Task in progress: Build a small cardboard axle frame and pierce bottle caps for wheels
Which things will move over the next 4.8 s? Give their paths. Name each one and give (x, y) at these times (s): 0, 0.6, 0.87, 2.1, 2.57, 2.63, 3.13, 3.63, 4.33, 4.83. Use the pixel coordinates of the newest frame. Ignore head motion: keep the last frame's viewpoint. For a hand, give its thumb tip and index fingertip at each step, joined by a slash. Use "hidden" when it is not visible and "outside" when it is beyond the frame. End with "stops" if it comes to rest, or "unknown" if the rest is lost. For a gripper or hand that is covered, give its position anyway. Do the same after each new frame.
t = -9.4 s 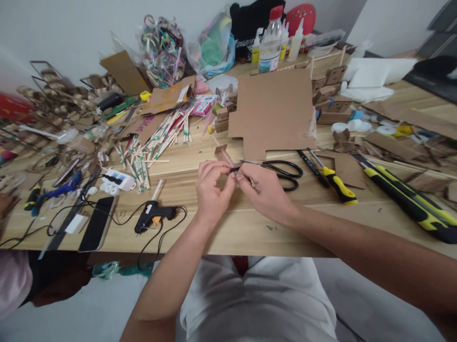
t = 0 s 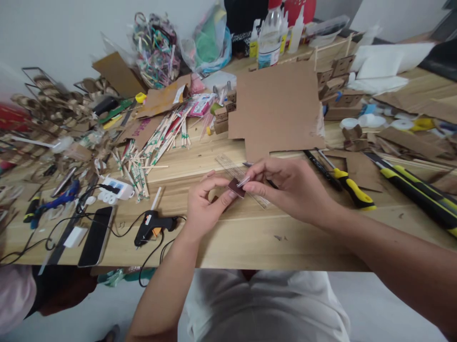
small cardboard axle frame with pink straw: (236, 188) (241, 188) (240, 188) (239, 182) (237, 181) (237, 181) (224, 177) (213, 173) (216, 183) (215, 181)
black scissors: hidden hidden hidden hidden hidden hidden (275, 174) (263, 172) (249, 185) (250, 185)
left hand: (245, 187)/(235, 190) (249, 190)/(237, 193) (248, 190)/(237, 193) (230, 181)/(237, 191) stops
right hand: (234, 186)/(241, 188) (243, 182)/(246, 193) (241, 182)/(243, 192) (234, 182)/(244, 184) (231, 185)/(241, 185) (230, 185)/(241, 186) (285, 172)/(289, 178) (268, 180)/(274, 179) (245, 198)/(252, 191) (246, 193)/(249, 193)

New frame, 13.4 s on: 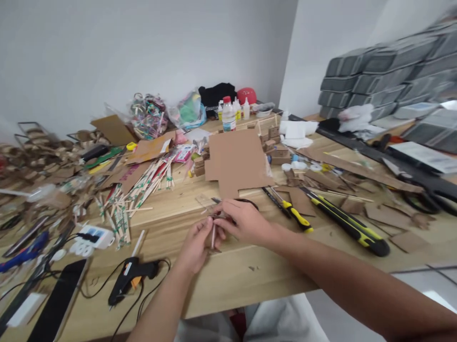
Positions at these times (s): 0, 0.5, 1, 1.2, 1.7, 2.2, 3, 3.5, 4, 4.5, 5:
small cardboard axle frame with pink straw: (214, 231) (188, 215) stops
thin wooden stick: (142, 209) (142, 209) (142, 209) (142, 209) (142, 209) (142, 209) (142, 210) (152, 197) (188, 204) (169, 213) (152, 181)
left hand: (217, 215)/(219, 231) (186, 208)/(179, 204) (176, 209)/(172, 203) (199, 214)/(187, 199) (198, 221)/(193, 206) (204, 222)/(197, 205) (208, 224)/(204, 208) (211, 224)/(201, 209) (187, 213)/(197, 208) (161, 206)/(171, 210) (156, 177)/(156, 179)
right hand: (210, 221)/(206, 215) (212, 221)/(204, 201) (218, 209)/(213, 199) (219, 208)/(215, 202) (217, 212)/(225, 216) (214, 210)/(212, 207) (147, 219)/(148, 211) (163, 200)/(164, 202) (201, 214)/(197, 220) (193, 236)/(202, 237) (196, 229)/(204, 229)

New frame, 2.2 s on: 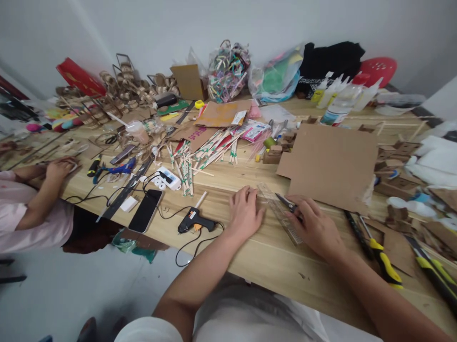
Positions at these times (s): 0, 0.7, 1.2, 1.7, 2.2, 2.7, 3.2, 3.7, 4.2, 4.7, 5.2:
thin wooden stick: (206, 172) (205, 172) (221, 167) (266, 194) (254, 197) (245, 160) (250, 173) (243, 173) (249, 175) (252, 178) (260, 177)
large yellow and black utility knife: (436, 276) (436, 276) (436, 276) (436, 276) (436, 276) (436, 276) (436, 276) (436, 276) (436, 276) (436, 276) (453, 286)
left hand: (261, 209)/(260, 191) (263, 213)/(263, 197) (266, 214)/(260, 196) (260, 200)/(268, 198) (247, 188)/(246, 191) (248, 157)/(244, 158) (249, 165)/(248, 170) (237, 163)/(243, 170) (247, 164)/(248, 171) (251, 167)/(249, 172) (264, 171)/(254, 171)
right hand: (284, 207)/(278, 201) (206, 182)/(207, 174) (228, 173)/(227, 175) (273, 207)/(263, 209) (252, 219)/(257, 222) (255, 214)/(259, 216) (267, 211)/(268, 208) (317, 234)/(304, 222) (336, 246)/(329, 244) (370, 247)/(357, 247) (428, 265)/(432, 271)

